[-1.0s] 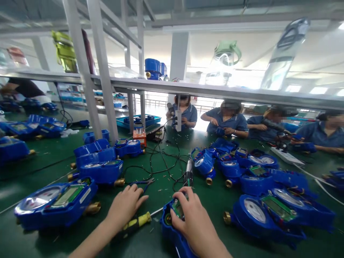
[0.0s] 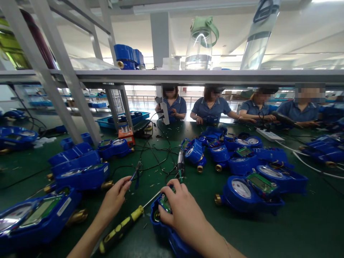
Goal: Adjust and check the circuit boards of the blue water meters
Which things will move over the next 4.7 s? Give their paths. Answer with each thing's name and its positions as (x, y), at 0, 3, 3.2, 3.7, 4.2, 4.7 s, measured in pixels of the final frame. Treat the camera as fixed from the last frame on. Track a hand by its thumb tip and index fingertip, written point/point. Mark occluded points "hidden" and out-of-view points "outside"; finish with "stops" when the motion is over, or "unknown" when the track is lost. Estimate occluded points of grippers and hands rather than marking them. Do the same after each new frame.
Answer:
blue-handled cutting pliers: (136, 174) (134, 189) (134, 189) (167, 146) hidden hidden
blue water meter with circuit board: (167, 229) (173, 235) (171, 234) (161, 208) hidden hidden
left hand: (130, 181)/(131, 177) (129, 219)/(132, 211) (138, 204)/(137, 203) (167, 149)/(165, 146) (180, 146)/(179, 142) (178, 148)/(177, 144)

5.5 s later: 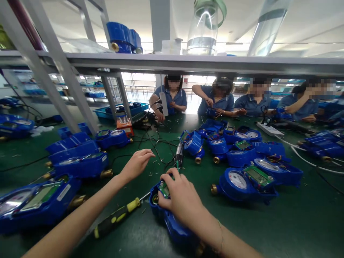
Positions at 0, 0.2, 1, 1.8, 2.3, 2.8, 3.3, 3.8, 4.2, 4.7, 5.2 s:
blue water meter with circuit board: (173, 219) (170, 219) (160, 212) (160, 208) (160, 208) (159, 207) (159, 208) (160, 208) (160, 209) (167, 212) (164, 214)
left hand: (153, 159)/(156, 156) (145, 163)/(151, 163) (139, 163)/(145, 161) (142, 166)/(148, 164) (146, 175)/(151, 173) (147, 176)/(152, 173) (147, 176)/(152, 173) (147, 176)/(152, 173) (147, 176)/(153, 173) (148, 178)/(149, 172) (152, 188)/(154, 179)
right hand: (161, 192)/(161, 180) (160, 191)/(160, 180) (161, 192)/(161, 179) (162, 193)/(160, 179) (161, 193)/(160, 180) (161, 193)/(160, 181) (160, 193)/(160, 180) (160, 193)/(160, 180) (160, 193)/(160, 180) (166, 195)/(167, 170) (175, 202)/(173, 200)

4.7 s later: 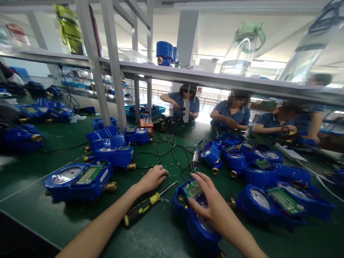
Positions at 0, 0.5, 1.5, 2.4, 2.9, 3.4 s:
blue water meter with circuit board: (197, 214) (194, 215) (170, 163) stops
blue water meter with circuit board: (78, 181) (78, 181) (78, 181) (89, 178) (90, 190) (157, 232)
left hand: (168, 179)/(168, 174) (171, 190)/(173, 181) (159, 169)/(160, 164) (66, 161)/(78, 161) (66, 183)/(79, 176) (141, 228)/(137, 217)
right hand: (192, 198)/(192, 175) (203, 206)/(197, 205) (183, 178)/(184, 174) (98, 227)/(106, 208) (88, 188)/(107, 176) (150, 222)/(160, 195)

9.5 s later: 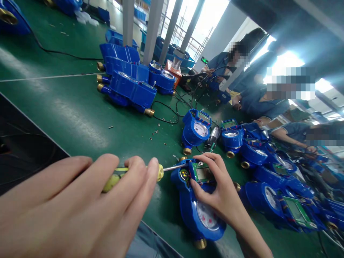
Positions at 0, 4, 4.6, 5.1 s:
yellow and black screwdriver: (145, 173) hidden (184, 150) (186, 148)
blue water meter with circuit board: (198, 201) (202, 200) (200, 194) (202, 190)
right hand: (193, 179)/(194, 158) (198, 175)/(201, 160) (200, 175)/(201, 159) (201, 172)/(204, 159)

